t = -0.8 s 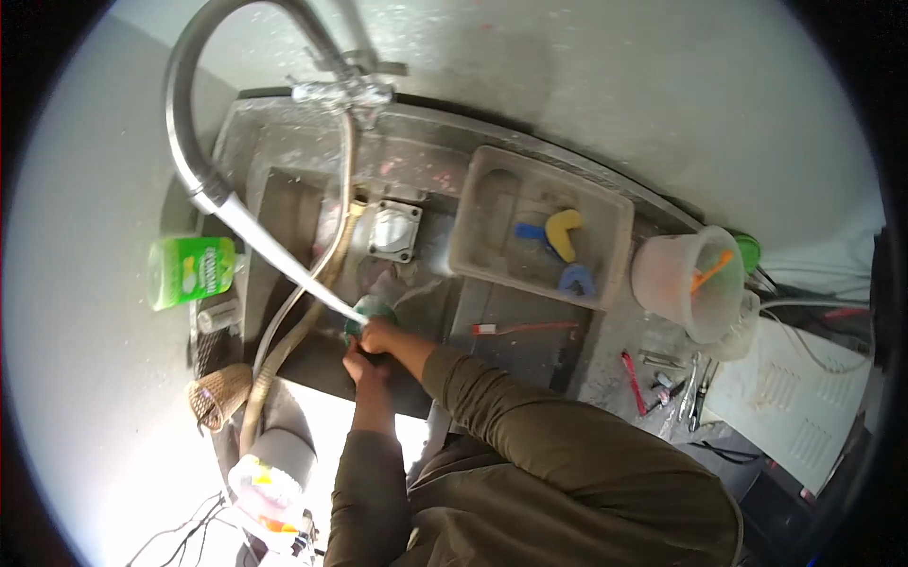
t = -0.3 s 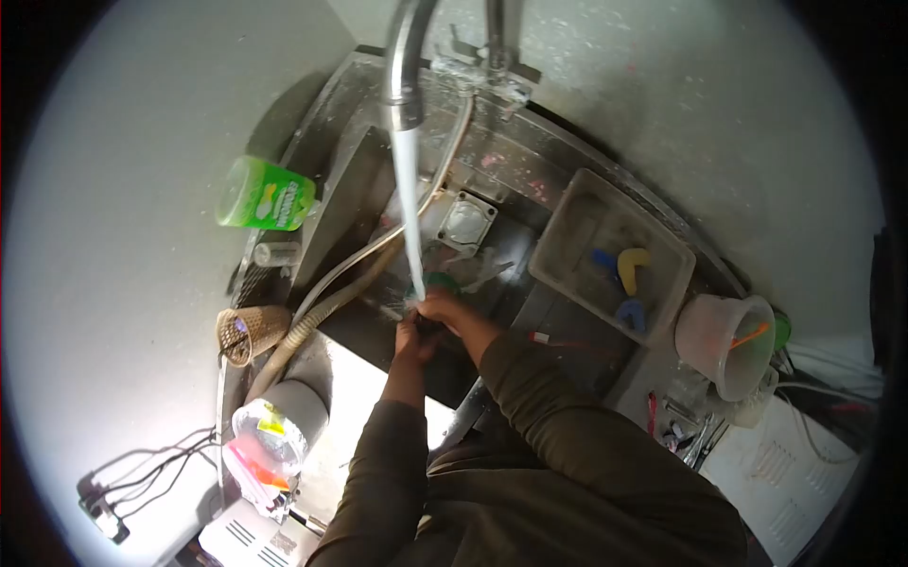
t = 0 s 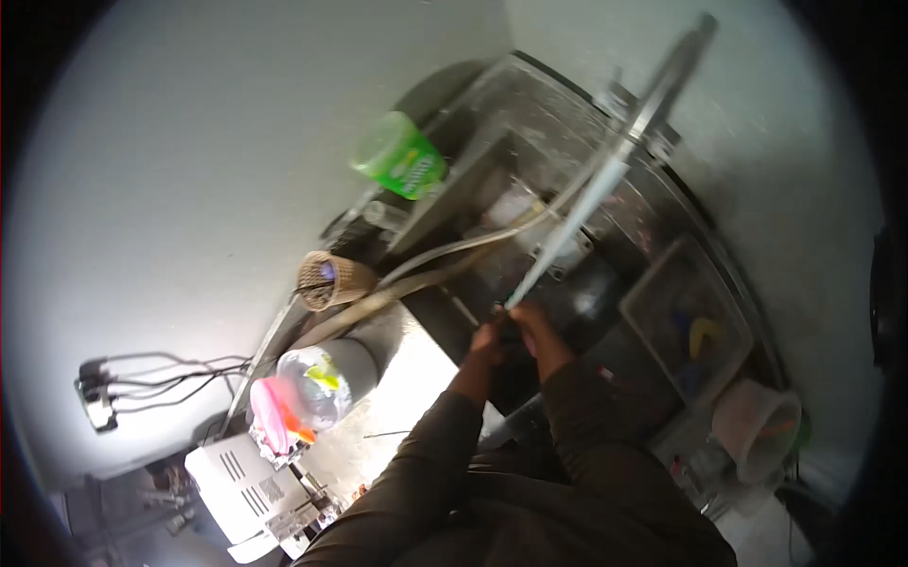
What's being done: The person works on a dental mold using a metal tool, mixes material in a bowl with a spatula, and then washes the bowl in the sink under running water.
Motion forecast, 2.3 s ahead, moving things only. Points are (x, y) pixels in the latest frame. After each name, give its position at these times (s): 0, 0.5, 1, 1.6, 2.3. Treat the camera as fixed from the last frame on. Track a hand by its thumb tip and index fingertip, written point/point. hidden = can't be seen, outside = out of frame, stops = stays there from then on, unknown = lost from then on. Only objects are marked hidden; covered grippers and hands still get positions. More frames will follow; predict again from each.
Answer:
right hand: (493, 304)/(499, 300) (495, 317)/(495, 317) (495, 309)/(495, 307) (496, 316)/(493, 318) (491, 316)/(492, 321)

